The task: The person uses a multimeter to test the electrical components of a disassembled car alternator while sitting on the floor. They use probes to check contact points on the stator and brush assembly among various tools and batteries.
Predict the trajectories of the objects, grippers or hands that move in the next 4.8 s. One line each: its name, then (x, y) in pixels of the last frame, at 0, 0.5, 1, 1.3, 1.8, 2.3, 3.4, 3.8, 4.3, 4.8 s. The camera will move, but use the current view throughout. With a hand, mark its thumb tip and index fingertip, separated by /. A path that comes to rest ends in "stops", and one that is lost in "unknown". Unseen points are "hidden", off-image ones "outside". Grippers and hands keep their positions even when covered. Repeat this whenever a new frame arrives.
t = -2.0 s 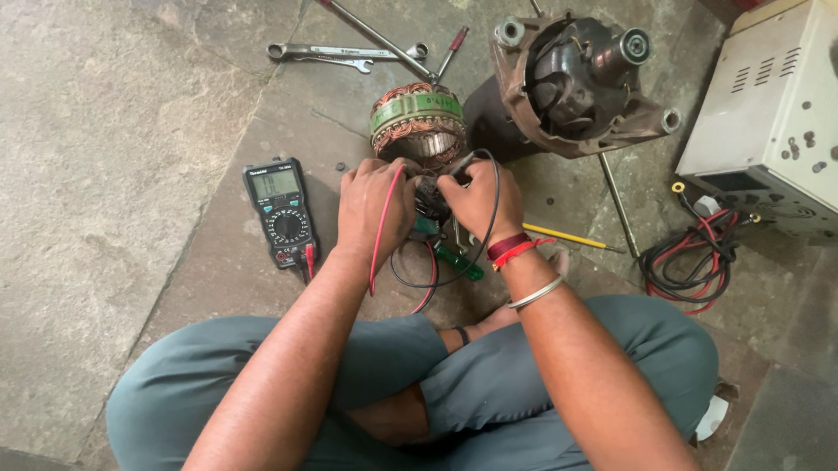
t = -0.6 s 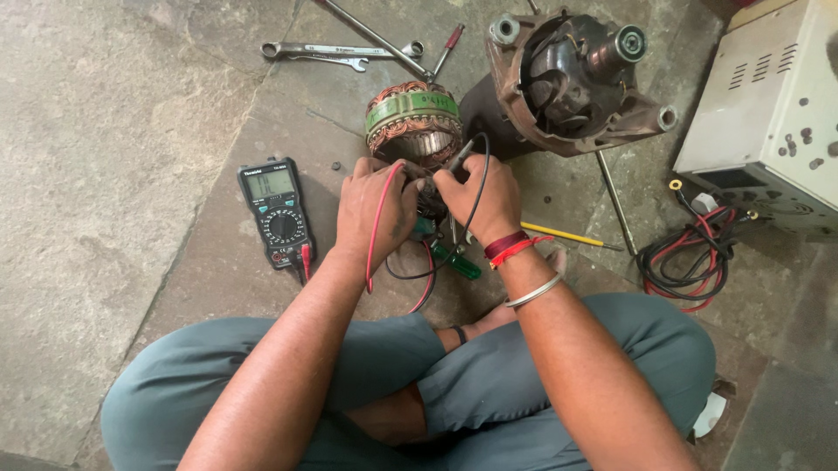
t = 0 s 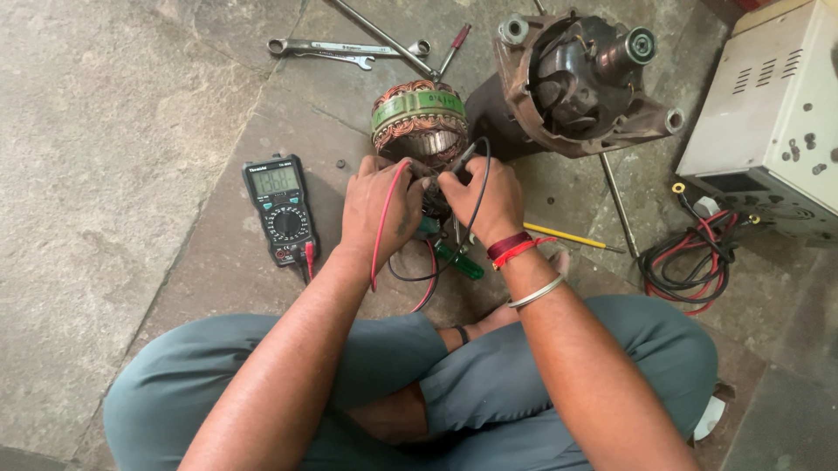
multimeter probe with red lead: (416, 166) (417, 167) (417, 167) (418, 168) (432, 181) (438, 193) (466, 173) stops
multimeter probe with black lead: (463, 157) (461, 158) (462, 158) (462, 157) (446, 161) (419, 144) (414, 159) stops
left hand: (418, 187)/(416, 178) (418, 186)/(419, 175) (418, 187)/(417, 176) (419, 186)/(417, 177) (433, 190)/(441, 167) (406, 174)/(417, 160) (422, 172)/(406, 154) stops
right hand: (443, 173)/(458, 183) (443, 175)/(464, 190) (442, 174)/(461, 186) (442, 173)/(463, 188) (433, 157)/(433, 155) (450, 176)/(435, 162) (449, 178)/(451, 166) stops

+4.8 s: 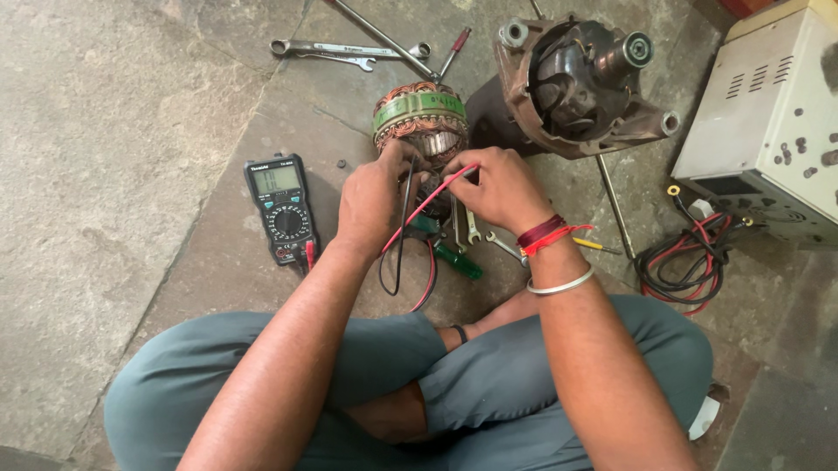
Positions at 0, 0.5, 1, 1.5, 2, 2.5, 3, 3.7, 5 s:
multimeter probe with red lead: (460, 173) (459, 172) (450, 170) (448, 164) (440, 168) (437, 172) (434, 172) (437, 171) (456, 168)
multimeter probe with black lead: (415, 162) (414, 163) (394, 150) (386, 136) (386, 140) (386, 139) (386, 140) (387, 132) (419, 172)
left hand: (421, 175)/(407, 156) (421, 175)/(409, 158) (415, 166)/(397, 146) (398, 162)/(379, 146) (400, 164)/(379, 148) (398, 165)/(381, 149) (397, 164)/(380, 148) (396, 166)/(377, 142) (432, 183)/(428, 173)
right hand: (447, 183)/(451, 172) (447, 179)/(450, 169) (437, 181)/(442, 170) (436, 168)/(438, 163) (426, 169)/(425, 160) (421, 170)/(422, 163) (419, 171)/(422, 164) (427, 164)/(426, 163) (449, 174)/(456, 167)

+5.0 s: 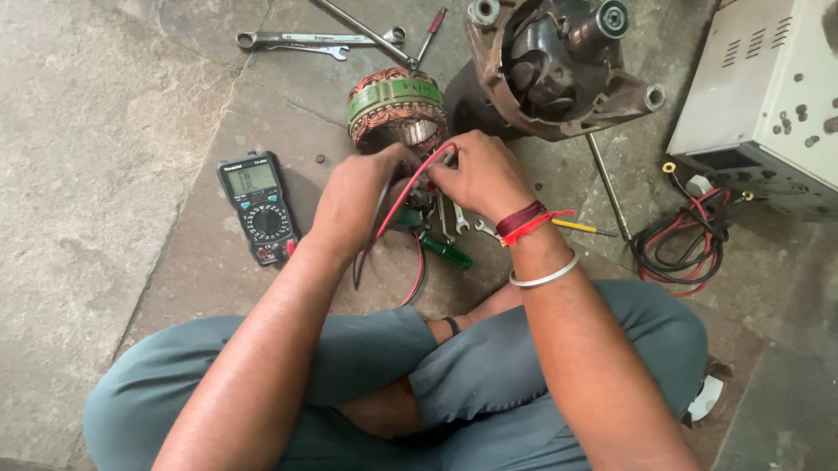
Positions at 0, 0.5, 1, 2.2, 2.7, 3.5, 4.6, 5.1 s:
multimeter probe with red lead: (439, 161) (439, 162) (439, 162) (437, 161) (419, 162) (398, 163) (387, 167) (388, 168)
multimeter probe with black lead: (398, 167) (399, 168) (400, 167) (396, 165) (397, 152) (417, 163) (440, 163) (439, 167)
left hand: (411, 178)/(408, 168) (413, 179)/(409, 166) (411, 178)/(407, 167) (409, 179)/(408, 165) (402, 163)/(409, 139) (400, 180)/(419, 124) (388, 167)/(400, 135) (391, 168)/(400, 133)
right hand: (431, 168)/(439, 159) (423, 169)/(432, 160) (423, 170)/(431, 163) (424, 162)/(427, 156) (412, 174)/(420, 160) (410, 179)/(431, 152) (420, 174)/(431, 168) (421, 177)/(431, 168)

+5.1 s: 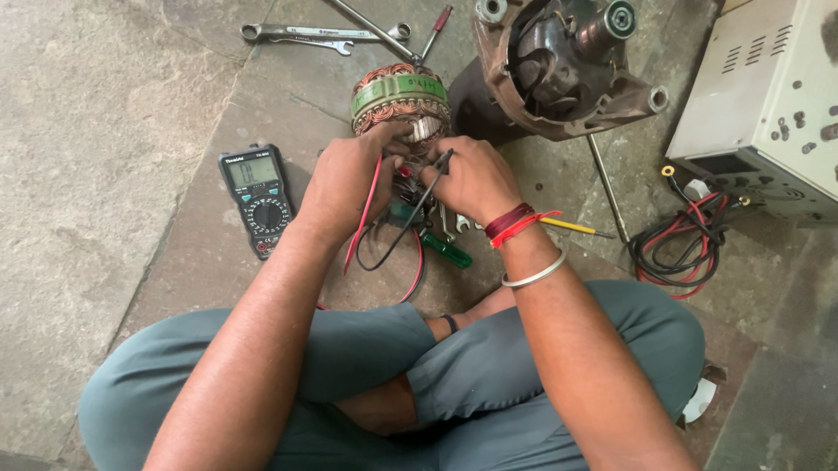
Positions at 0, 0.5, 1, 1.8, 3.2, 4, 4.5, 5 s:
multimeter probe with red lead: (390, 161) (389, 161) (390, 160) (378, 150) (375, 152) (381, 170) (377, 166) (373, 159)
multimeter probe with black lead: (441, 161) (440, 163) (440, 164) (435, 151) (430, 159) (426, 165) (431, 163) (422, 163)
left hand: (393, 162)/(403, 126) (392, 163)/(402, 125) (391, 161)/(402, 124) (382, 149)/(388, 113) (375, 146)/(384, 111) (380, 167)/(362, 149) (360, 156)/(362, 142) (370, 154)/(379, 127)
right hand: (422, 171)/(433, 162) (424, 174)/(430, 159) (423, 176)/(429, 160) (418, 158)/(423, 146) (415, 167)/(414, 155) (408, 174)/(403, 166) (411, 172)/(408, 163) (409, 171)/(410, 158)

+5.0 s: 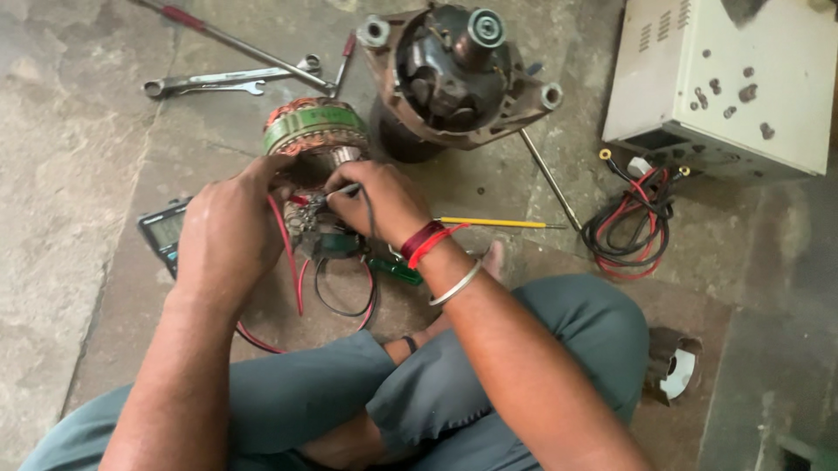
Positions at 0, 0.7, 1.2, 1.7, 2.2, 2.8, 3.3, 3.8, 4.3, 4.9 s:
multimeter probe with red lead: (283, 196) (295, 197) (292, 201) (295, 200) (293, 216) (308, 224) (305, 226) (299, 201) (280, 188) (270, 191)
left hand: (278, 192)/(285, 164) (298, 192)/(298, 158) (293, 197)/(292, 165) (294, 197)/(296, 166) (274, 211)/(287, 182) (292, 221)/(288, 209) (285, 220)/(284, 203) (297, 220)/(293, 218) (282, 219)/(277, 210) (282, 216)/(273, 208)
right hand: (330, 201)/(331, 187) (333, 196)/(335, 191) (332, 200)/(331, 193) (331, 201)/(330, 194) (332, 207)/(328, 194) (329, 208)/(331, 203) (330, 213)/(332, 210) (334, 201)/(331, 199) (333, 207)/(330, 208) (330, 211)/(328, 212)

